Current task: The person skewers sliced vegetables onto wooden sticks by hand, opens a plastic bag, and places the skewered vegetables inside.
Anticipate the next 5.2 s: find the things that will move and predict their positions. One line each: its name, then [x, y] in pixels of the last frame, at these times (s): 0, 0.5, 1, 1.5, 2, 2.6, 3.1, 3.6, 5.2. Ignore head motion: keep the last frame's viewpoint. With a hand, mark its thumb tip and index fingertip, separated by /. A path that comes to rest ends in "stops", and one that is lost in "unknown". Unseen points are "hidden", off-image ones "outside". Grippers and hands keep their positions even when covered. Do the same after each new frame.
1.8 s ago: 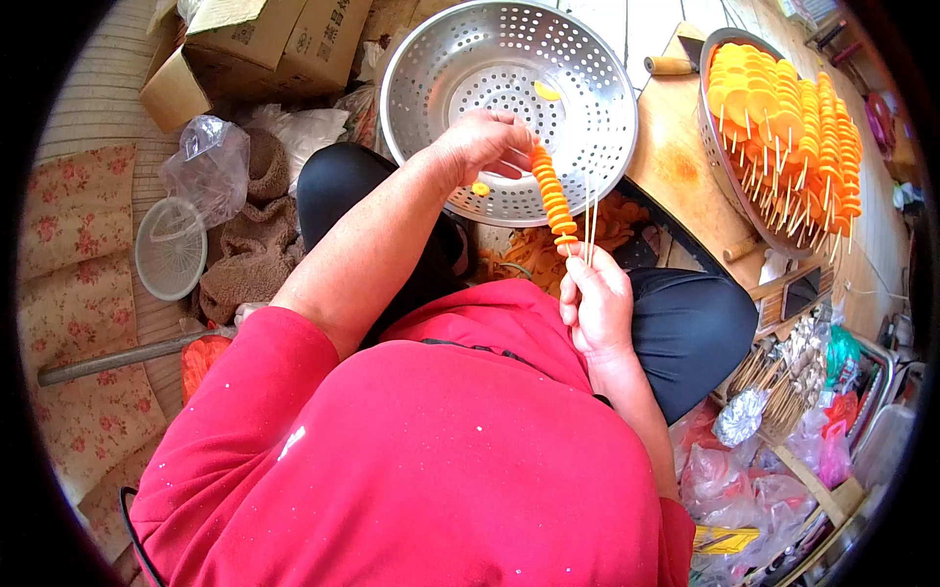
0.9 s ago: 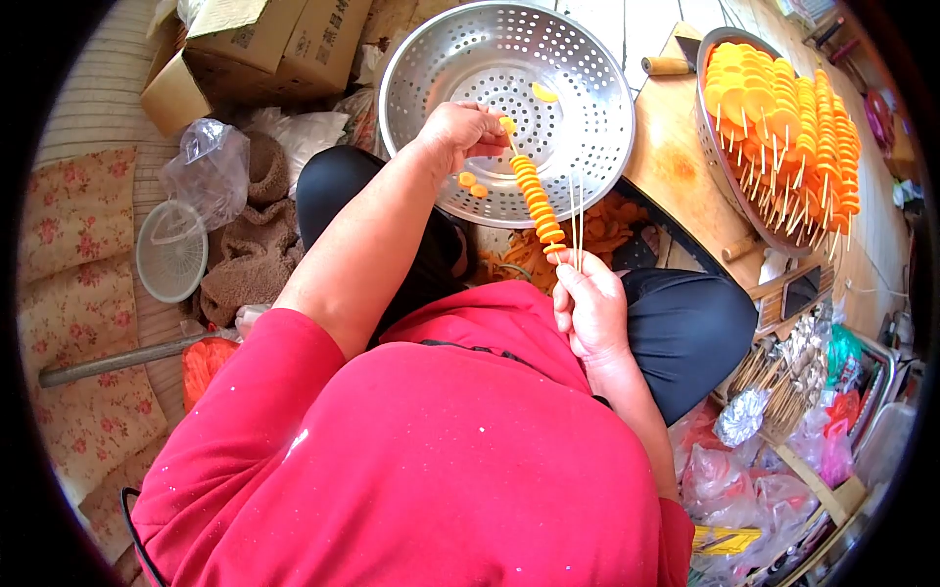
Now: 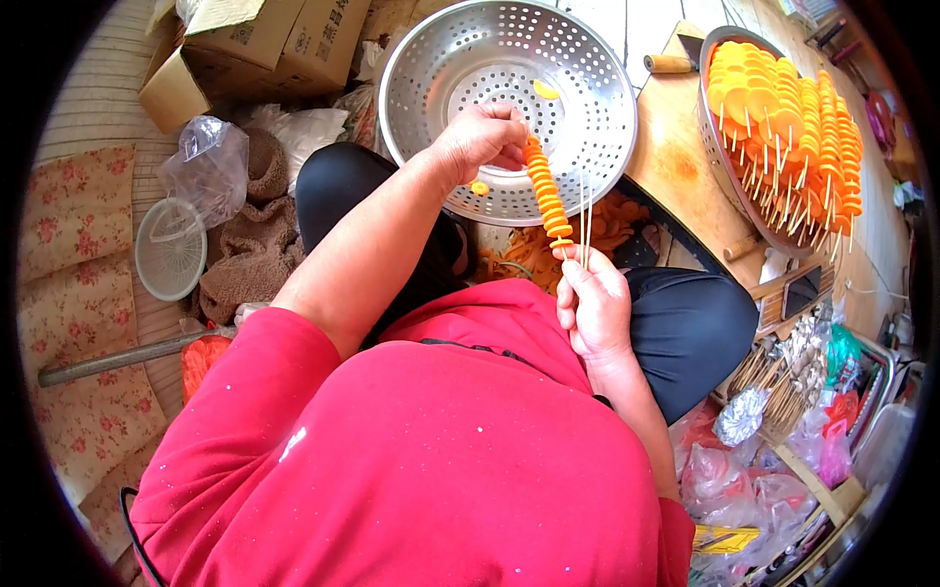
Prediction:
round carrot slice: [468, 177] [468, 177] [486, 154] [506, 130] [504, 119] [522, 147] [523, 145] [518, 148] hidden
round carrot slice: [480, 188] [480, 188] [480, 188] [480, 188] [480, 188] [480, 188] [480, 188] hidden [521, 141]
left hand: [528, 132]/[524, 133] [528, 134]/[526, 137] [464, 175]/[463, 170] [504, 130]/[501, 128] [502, 121]/[502, 114] [519, 134]/[521, 137] [507, 135]/[507, 137] [477, 196]/[468, 193] [501, 121]/[502, 123]

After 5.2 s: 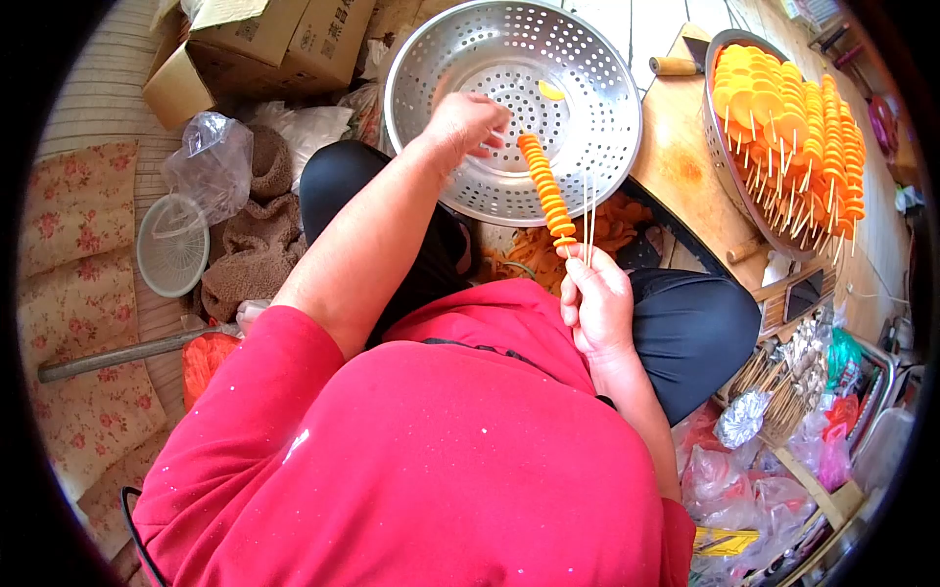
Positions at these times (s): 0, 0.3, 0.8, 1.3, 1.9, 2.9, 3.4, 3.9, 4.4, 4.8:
skewer of carrot slices: [548, 191] [545, 192] [540, 190] [541, 191] [546, 188] [803, 130] [831, 129] stops
bunch of bare wooden skewers: [589, 227] [588, 229] [583, 227] [582, 228] [587, 227] [846, 185] [875, 200] [866, 307] [783, 296] [767, 303]
left hand: [507, 121]/[508, 122] [467, 137]/[464, 134] [510, 124]/[509, 117] [516, 120]/[514, 118] [517, 118]/[519, 120] [530, 211]/[534, 203] [527, 199]/[534, 194] [531, 267]/[537, 266] [503, 205]/[510, 227] [488, 203]/[495, 202]
right hand: [573, 260]/[563, 255] [573, 260]/[563, 257] [569, 261]/[560, 258] [568, 264]/[559, 261] [571, 260]/[562, 255] [799, 229]/[789, 206] [857, 217]/[845, 199] [836, 325]/[831, 299] [759, 310]/[758, 295] [748, 315]/[749, 300]

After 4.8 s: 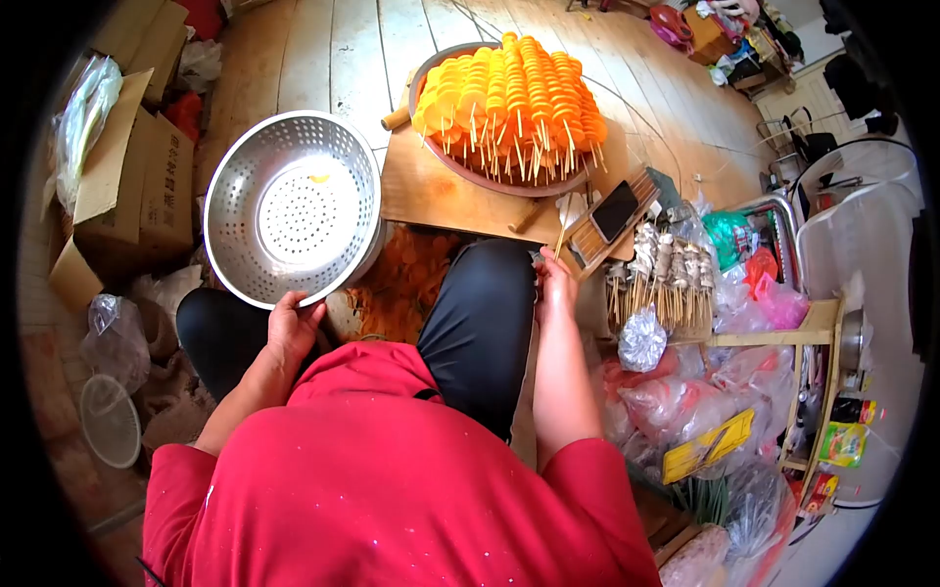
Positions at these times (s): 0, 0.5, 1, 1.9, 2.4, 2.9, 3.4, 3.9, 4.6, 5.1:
bunch of bare wooden skewers: [561, 239] [579, 246] [588, 215] [324, 295] [88, 258] [67, 240] hidden hidden hidden hidden
steel colander: [292, 210] [209, 155] [223, 160] [264, 229] [264, 229] [263, 224] [261, 229] [344, 254] [326, 253] [282, 243]
left hand: [300, 292]/[305, 290] [207, 241]/[226, 238] [226, 258]/[233, 252] [303, 322]/[321, 308] [91, 244]/[100, 242] [60, 244]/[64, 240] [72, 291]/[70, 282] [166, 258]/[165, 250] [190, 254]/[189, 242] [312, 278]/[320, 282]
right hand: [549, 259]/[545, 248] [560, 275]/[551, 265] [566, 267]/[553, 253] [330, 314]/[322, 314] [285, 304]/[287, 300] [309, 322]/[292, 287] [290, 296]/[286, 292] [365, 286]/[368, 244] [331, 327]/[323, 297] [301, 333]/[300, 328]

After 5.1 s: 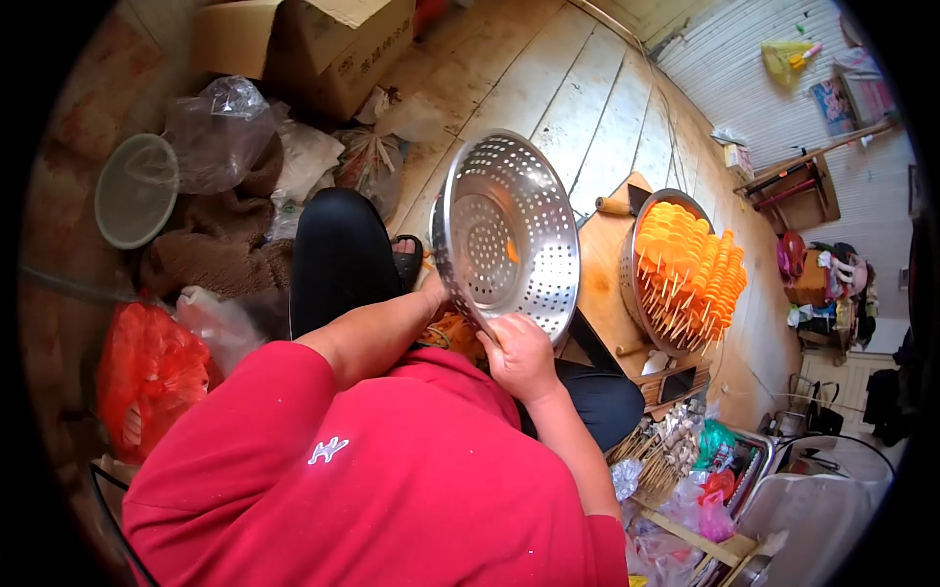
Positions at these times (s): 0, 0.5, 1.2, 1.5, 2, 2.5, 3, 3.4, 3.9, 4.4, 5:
steel colander: [507, 242] [492, 217] [485, 166] [484, 166] [477, 160] [485, 162] stops
half-moon carrot scrap: [513, 251] [513, 251] [513, 251] [513, 251] [513, 251] [513, 251] [521, 206] [527, 175] [572, 270] [583, 346] [567, 335]
left hand: [471, 271]/[472, 278] [439, 236]/[446, 235] [400, 121]/[416, 127] [372, 106]/[391, 126] [393, 145]/[391, 144] [442, 119]/[438, 90] [516, 168]/[515, 159] [517, 170]/[508, 165] [580, 267]/[579, 264] [592, 343]/[595, 339] [569, 334]/[574, 332]
right hand: [485, 335]/[489, 331] [491, 303]/[485, 295] [474, 238]/[470, 240] [479, 243]/[472, 239] [510, 295]/[513, 272] [498, 347]/[503, 328] [507, 346]/[502, 346] [508, 351]/[504, 349] [505, 372]/[508, 371] [576, 410]/[578, 400] [632, 434]/[632, 425]

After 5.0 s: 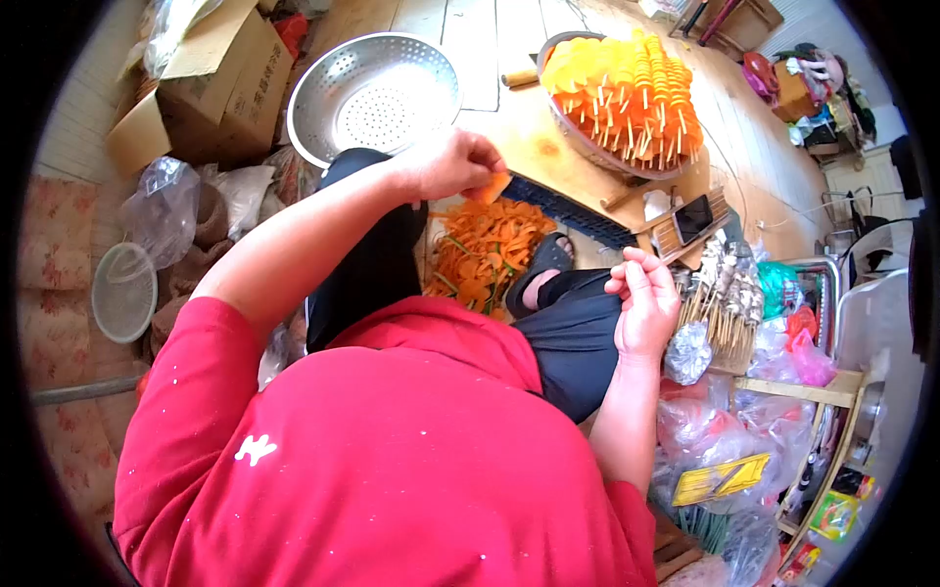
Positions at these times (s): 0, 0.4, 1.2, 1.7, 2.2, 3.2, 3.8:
basin piled with carrot skewers: [618, 104] [618, 104] [617, 102] [612, 91] [452, 56] [368, 90] [372, 85]
left hand: [491, 181]/[500, 179] [511, 183]/[506, 179] [571, 95]/[560, 81] [564, 88]/[560, 78] [375, 99]/[374, 78] [310, 151]/[304, 134] [186, 229]/[181, 218]
right hand: [633, 261]/[628, 251] [669, 205]/[665, 195] [707, 154]/[693, 162] [711, 143]/[694, 138] [597, 56]/[571, 55] [484, 62]/[469, 76] [461, 196]/[455, 202]

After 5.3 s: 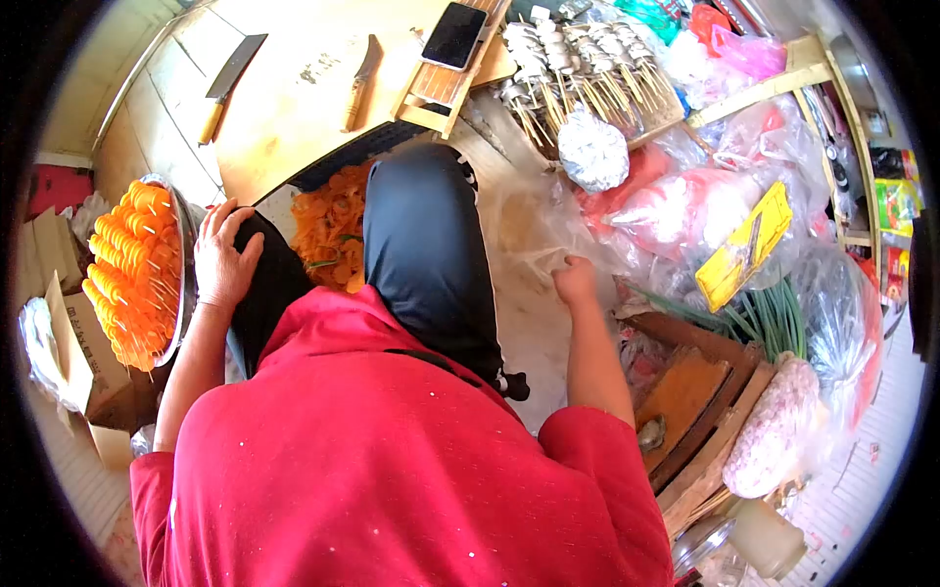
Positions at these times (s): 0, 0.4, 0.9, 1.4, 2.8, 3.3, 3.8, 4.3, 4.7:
clear plastic bag: [540, 235] [604, 251] [510, 359] [438, 388] [193, 205] [248, 203] [177, 219] [204, 115] [180, 129]
left hand: [253, 238]/[244, 211] [322, 165]/[309, 104] [405, 286]/[435, 283] [233, 357]/[223, 370] [117, 178]/[116, 156] [253, 291]/[254, 284] [162, 278]/[76, 205] [156, 183]/[145, 156] [104, 174]/[97, 132]
right hand: [557, 271]/[565, 258] [632, 349]/[652, 332] [538, 459]/[536, 453] [704, 325]/[714, 299] [171, 93]/outside [302, 282]/[291, 196] [188, 142]/[189, 136] [319, 1]/outside [263, 16]/outside

